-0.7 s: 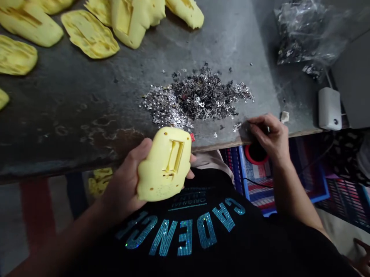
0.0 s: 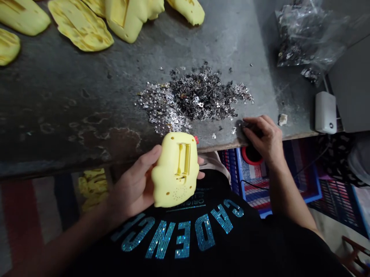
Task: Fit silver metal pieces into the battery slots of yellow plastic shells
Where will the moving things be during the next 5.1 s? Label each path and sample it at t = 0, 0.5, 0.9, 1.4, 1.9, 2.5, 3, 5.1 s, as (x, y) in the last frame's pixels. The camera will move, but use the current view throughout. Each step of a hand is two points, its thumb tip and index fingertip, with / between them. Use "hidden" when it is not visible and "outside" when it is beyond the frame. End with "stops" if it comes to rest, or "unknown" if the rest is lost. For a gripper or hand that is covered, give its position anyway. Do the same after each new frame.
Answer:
yellow plastic shell: (176, 169) (179, 175) (174, 180) (178, 182) (182, 184) (184, 187) (183, 187) hidden
small silver metal piece: (243, 123) (199, 149) (186, 153) (191, 157) (194, 159) (198, 161) (197, 162) hidden
left hand: (159, 144)/(193, 145) (170, 145)/(202, 156) (165, 148)/(198, 164) (171, 150)/(207, 163) (178, 151)/(205, 163) (177, 155)/(208, 155) (175, 156)/(207, 168) unknown
right hand: (243, 128)/(241, 123) (206, 151)/(201, 153) (193, 156)/(184, 158) (198, 160)/(193, 164) (204, 161)/(192, 167) (207, 166)/(191, 171) (209, 166)/(193, 167) (187, 174)/(187, 167)

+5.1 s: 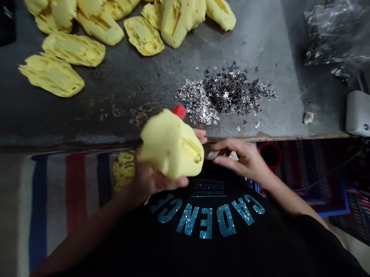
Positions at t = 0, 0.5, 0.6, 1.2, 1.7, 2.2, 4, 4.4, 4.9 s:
yellow plastic shell: hidden (189, 139) (193, 141) (203, 148) (205, 154) (207, 155) (180, 148) (197, 146) (188, 129)
small silver metal piece: hidden (234, 137) (235, 139) (231, 145) (213, 144) (211, 142) hidden hidden hidden
right hand: (216, 156)/(214, 152) (237, 142)/(234, 139) (236, 144)/(235, 141) (233, 147)/(232, 149) (216, 148)/(214, 145) (215, 142)/(213, 138) (183, 143)/(173, 110) (220, 118)/(217, 90) (255, 69)/(258, 70)

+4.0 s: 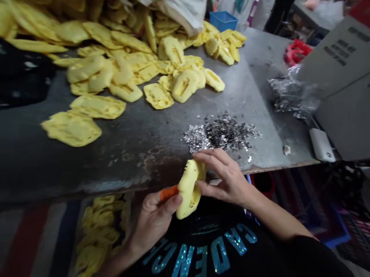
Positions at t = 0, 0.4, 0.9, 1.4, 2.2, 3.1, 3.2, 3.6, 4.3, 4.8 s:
yellow plastic shell: (190, 189) (204, 185) (196, 170) (210, 184) (219, 188) (217, 190) (217, 190) (215, 191) (216, 200) (220, 196)
small silver metal piece: hidden hidden hidden (264, 150) (238, 178) (224, 181) (225, 181) (223, 182) (224, 188) (226, 186)
left hand: (180, 195)/(186, 189) (193, 188)/(200, 163) (187, 169)/(196, 157) (198, 183)/(210, 167) (211, 179)/(224, 168) (211, 181)/(224, 168) (211, 182)/(225, 168) (203, 183)/(225, 169) (205, 198)/(219, 180) (216, 206)/(216, 173)
right hand: (194, 185)/(189, 158) (225, 161)/(221, 140) (242, 114)/(245, 116) (265, 152)/(264, 154) (241, 180)/(242, 182) (231, 182)/(224, 187) (232, 182)/(224, 188) (233, 183)/(222, 186) (231, 189)/(228, 191) (229, 189)/(233, 192)

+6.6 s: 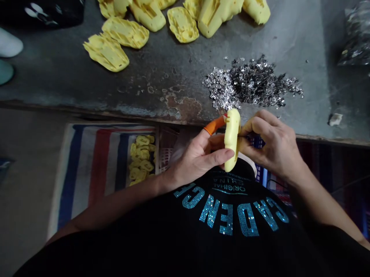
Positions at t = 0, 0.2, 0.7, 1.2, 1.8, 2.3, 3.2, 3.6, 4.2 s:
yellow plastic shell: (232, 140) (232, 141) (234, 138) (230, 138) (231, 134) (232, 134) (225, 128) (226, 130) (222, 136)
small silver metal piece: hidden hidden hidden hidden hidden hidden (264, 119) (256, 121) (233, 125)
left hand: (232, 150)/(231, 118) (227, 143)/(233, 122) (231, 147)/(233, 121) (221, 132)/(233, 123) (232, 143)/(229, 120) (233, 146)/(230, 117) (221, 121)/(227, 116) (221, 114)/(239, 125) (216, 117)/(239, 127)
right hand: (241, 138)/(245, 139) (247, 140)/(251, 139) (241, 138)/(246, 140) (247, 137)/(249, 137) (244, 132)/(241, 137) (239, 132)/(241, 134) (265, 123)/(261, 118) (257, 123)/(256, 122) (237, 131)/(236, 134)

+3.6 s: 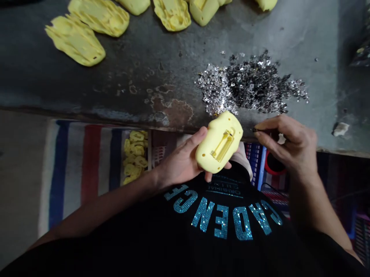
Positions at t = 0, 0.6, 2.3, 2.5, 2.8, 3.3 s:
yellow plastic shell: (219, 142) (213, 151) (206, 138) (174, 137) hidden hidden
yellow plastic shell: (202, 9) (202, 9) (202, 9) (202, 9) (202, 9) outside
small silver metal piece: (254, 130) (226, 140) hidden hidden hidden hidden
left hand: (212, 126)/(235, 134) (206, 132)/(234, 138) unknown
right hand: (255, 133)/(253, 132) (230, 148)/(230, 149) (210, 134)/(216, 95) (203, 131)/(189, 88) (242, 17)/outside (225, 23)/outside

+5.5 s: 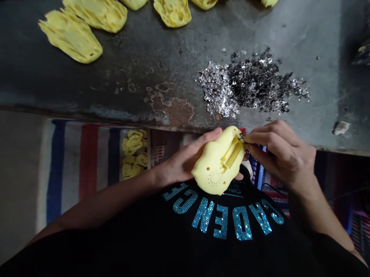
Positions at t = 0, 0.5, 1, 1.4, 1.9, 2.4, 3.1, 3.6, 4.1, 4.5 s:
yellow plastic shell: (219, 161) (219, 161) (219, 161) (218, 161) (218, 166) (222, 167) stops
small silver metal piece: (240, 137) (240, 139) (241, 137) (237, 139) (242, 143) (240, 145) (243, 150) (243, 146) stops
left hand: (229, 124)/(248, 151) (229, 127)/(249, 144) (225, 127)/(247, 135) (223, 129)/(247, 136) (227, 132)/(246, 142) (230, 138)/(246, 135) (231, 139)/(247, 139) (234, 139)/(248, 145) (234, 140)/(248, 137) (233, 137)/(249, 138)
right hand: (245, 145)/(239, 144) (247, 146)/(238, 141) (249, 145)/(240, 140) (247, 146)/(236, 140) (246, 146)/(243, 145) (244, 147)/(248, 152) (244, 147)/(253, 155) (239, 155)/(249, 150) (235, 152)/(248, 150) (234, 151)/(247, 150)

